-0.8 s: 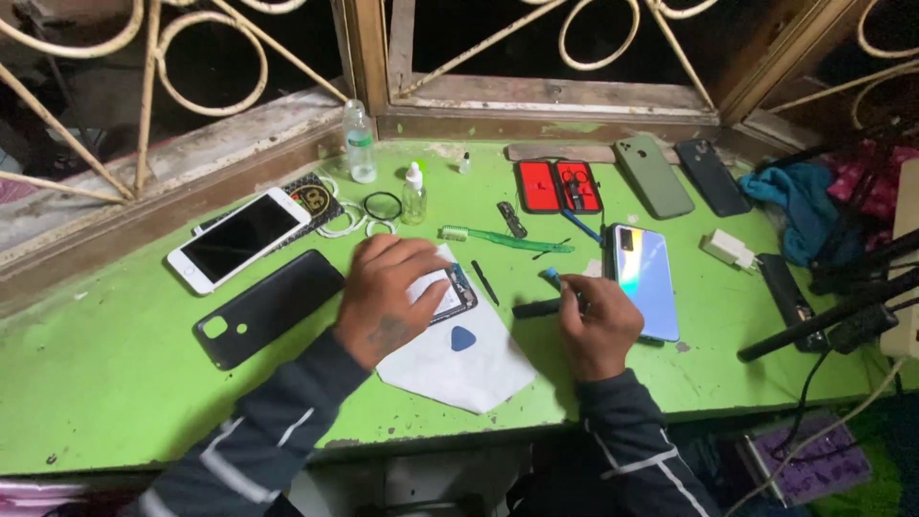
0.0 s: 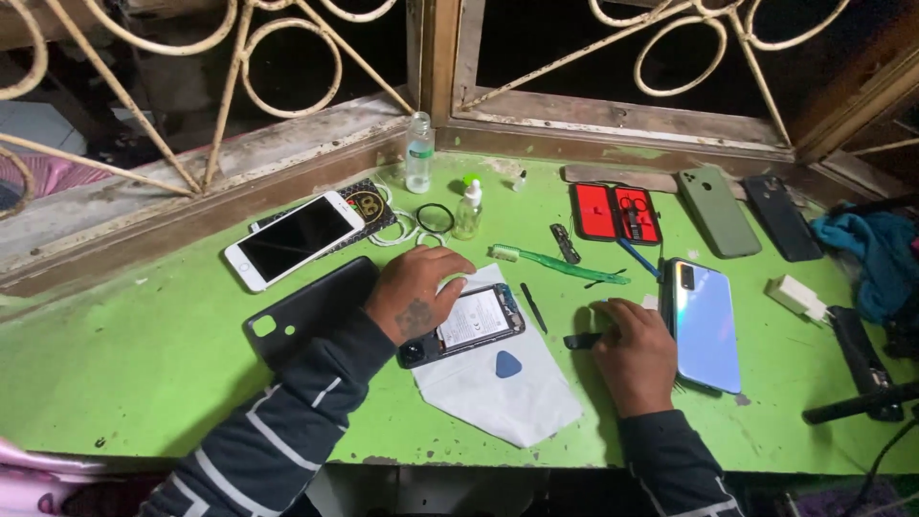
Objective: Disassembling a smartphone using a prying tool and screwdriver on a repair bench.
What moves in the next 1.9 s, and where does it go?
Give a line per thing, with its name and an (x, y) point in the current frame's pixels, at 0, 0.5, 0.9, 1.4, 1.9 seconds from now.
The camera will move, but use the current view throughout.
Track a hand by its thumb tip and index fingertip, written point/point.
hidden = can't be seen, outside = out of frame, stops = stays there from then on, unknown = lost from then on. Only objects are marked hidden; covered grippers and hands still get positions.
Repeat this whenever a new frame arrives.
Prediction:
small screwdriver with blue cap: (609, 314) (604, 312) (596, 311) (598, 314) (642, 292)
left hand: (463, 281)/(475, 270) (457, 271)/(471, 262) (439, 248)/(452, 236) (439, 244)/(451, 233) (451, 254)/(457, 244)
right hand: (611, 328)/(596, 307) (620, 324)/(600, 295) (615, 329)/(599, 300) (611, 331)/(598, 301) (643, 289)/(638, 276)

